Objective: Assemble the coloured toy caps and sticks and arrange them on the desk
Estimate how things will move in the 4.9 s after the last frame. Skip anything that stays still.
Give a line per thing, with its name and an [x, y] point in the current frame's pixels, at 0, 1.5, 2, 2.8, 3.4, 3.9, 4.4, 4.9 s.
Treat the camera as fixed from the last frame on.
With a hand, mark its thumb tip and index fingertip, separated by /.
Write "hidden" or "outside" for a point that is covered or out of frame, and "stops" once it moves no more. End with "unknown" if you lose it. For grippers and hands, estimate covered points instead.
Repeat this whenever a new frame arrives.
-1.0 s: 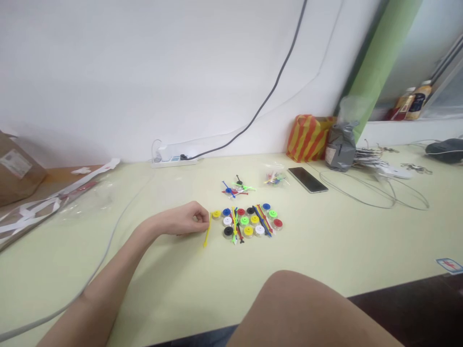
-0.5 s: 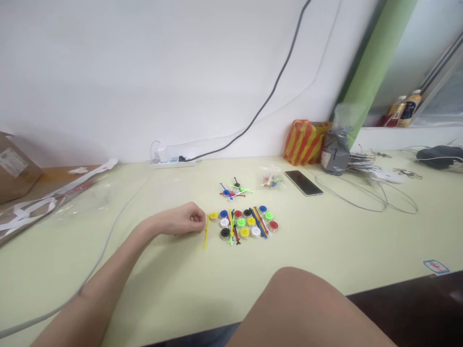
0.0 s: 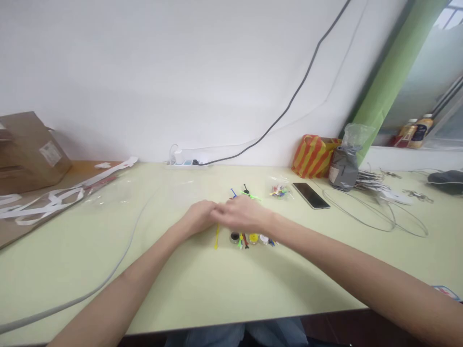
blue toy cap: hidden [230, 213] [225, 209] [227, 227] stops
blue arrow stick: [234, 194] [250, 210] [270, 192] [273, 190] [270, 190] stops
left hand: [218, 218]/[213, 222] [236, 212]/[236, 215] [231, 216]/[228, 209] [229, 232]/[230, 228] [229, 231]/[229, 229] [231, 232]/[230, 228] [220, 231]/[209, 230] [225, 229]/[209, 226]
right hand: [220, 217]/[215, 220] [248, 207]/[248, 212] [267, 187]/[271, 195] [270, 185]/[274, 193] [267, 187]/[271, 193] stops

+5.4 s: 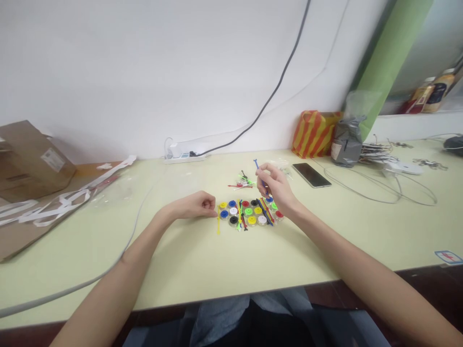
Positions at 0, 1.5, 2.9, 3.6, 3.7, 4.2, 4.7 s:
blue arrow stick: [260, 173] [243, 191] [211, 218] [215, 222] stops
left hand: [218, 215]/[207, 215] [238, 198]/[239, 203] [216, 217]/[201, 222] [220, 218]/[208, 225] [220, 218]/[208, 224] [217, 216]/[209, 221] [222, 187]/[224, 173]
right hand: [256, 171]/[261, 176] [237, 194]/[239, 194] [250, 186]/[251, 176] [250, 186]/[248, 176] [253, 184]/[251, 173] [244, 183]/[241, 183] [241, 173]/[240, 173]

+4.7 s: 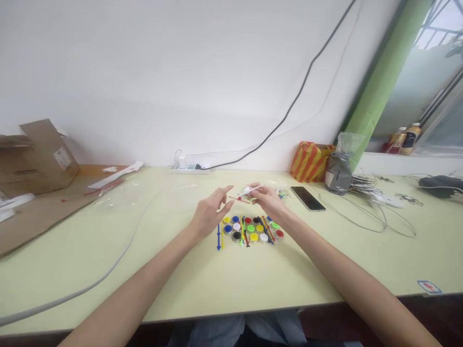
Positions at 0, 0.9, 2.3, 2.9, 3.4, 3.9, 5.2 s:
white toy cap: [247, 190] [241, 206] [229, 230] [227, 236] [228, 236] hidden [228, 237]
white arrow stick: [246, 191] [241, 205] [264, 196] [264, 197] [266, 194] [232, 223] [216, 234]
left hand: [231, 201]/[233, 189] [245, 214]/[242, 216] [234, 233]/[236, 228] [231, 239]/[234, 237] [233, 240]/[234, 236] [235, 230]/[229, 236] [218, 225]/[201, 236]
right hand: [249, 190]/[247, 190] [245, 208]/[243, 206] [263, 194]/[265, 196] [263, 193]/[265, 195] [266, 191]/[267, 193] [236, 229]/[238, 231] [269, 191]/[265, 194]

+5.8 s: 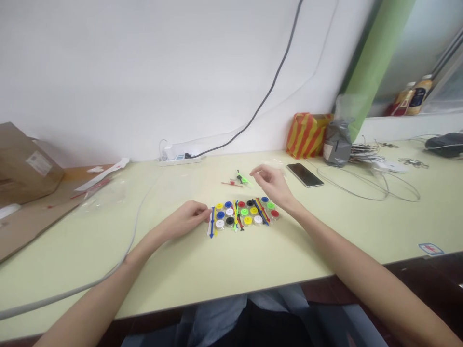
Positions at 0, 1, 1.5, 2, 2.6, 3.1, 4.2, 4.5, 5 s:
green toy cap: [244, 180] [246, 167] [212, 210] [187, 189] [185, 204] [205, 211] [200, 212] [198, 214] [204, 213]
green arrow stick: [245, 181] [247, 165] [218, 212] [215, 214] [206, 222] stops
red toy cap: [232, 182] [232, 182] [232, 182] [232, 182] [232, 182] [232, 182] [231, 182] [225, 180] [220, 180]
red arrow stick: [232, 184] [232, 184] [232, 184] [232, 184] [232, 184] [232, 184] [230, 184] [224, 183] [220, 181]
left hand: [213, 213]/[204, 225] [205, 200]/[205, 208] [222, 214]/[216, 214] [199, 187]/[197, 189] [199, 206]/[198, 206] [210, 210]/[207, 211] [207, 213]/[204, 214] [204, 209]/[203, 210] [208, 223]/[197, 227]
right hand: [256, 176]/[252, 179] [251, 171]/[250, 169] [212, 210]/[224, 212] [210, 197]/[218, 207] [222, 199]/[228, 205] [233, 192]/[239, 199] [231, 180]/[233, 183] [225, 179]/[227, 181] [222, 177]/[224, 180]

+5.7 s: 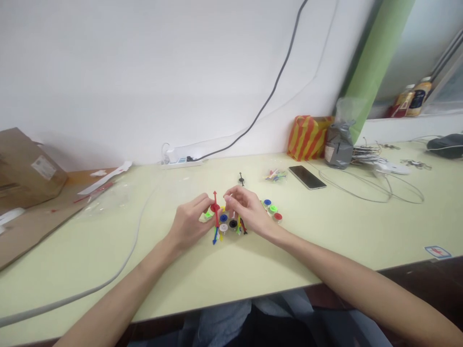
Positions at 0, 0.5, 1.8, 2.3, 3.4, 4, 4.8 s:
red toy cap: [215, 207] [220, 207] [225, 212] [225, 215] [193, 198] [194, 199] [206, 223]
red arrow stick: [216, 211] [221, 206] [227, 211] [226, 213] [212, 218] [217, 223] [217, 223]
left hand: [219, 210]/[217, 211] [220, 212]/[217, 217] [221, 217]/[226, 209] [224, 220]/[225, 215] [200, 199]/[197, 207] [201, 202]/[196, 211] [202, 227]/[202, 221]
right hand: [223, 200]/[225, 201] [225, 212]/[225, 212] [226, 208]/[229, 210] [223, 207]/[231, 214] [208, 210]/[204, 206] [215, 212]/[210, 215] [220, 200]/[217, 205]

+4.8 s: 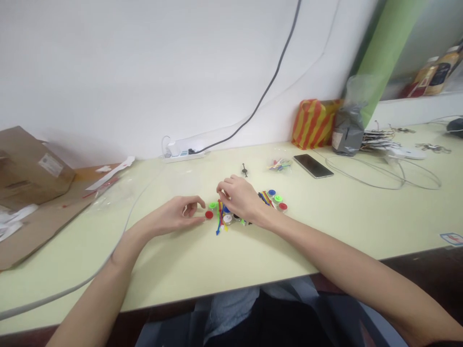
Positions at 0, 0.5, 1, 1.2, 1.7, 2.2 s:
red arrow stick: [220, 214] [220, 214] [220, 214] [220, 214] [222, 220] [221, 225]
left hand: [205, 219]/[205, 213] [211, 217]/[211, 218] [202, 219]/[202, 220] [210, 221]/[207, 222] stops
right hand: [222, 192]/[220, 196] [222, 191]/[219, 195] [221, 193]/[219, 197] [221, 193]/[219, 197] [218, 214]/[220, 217] [216, 214]/[219, 219]

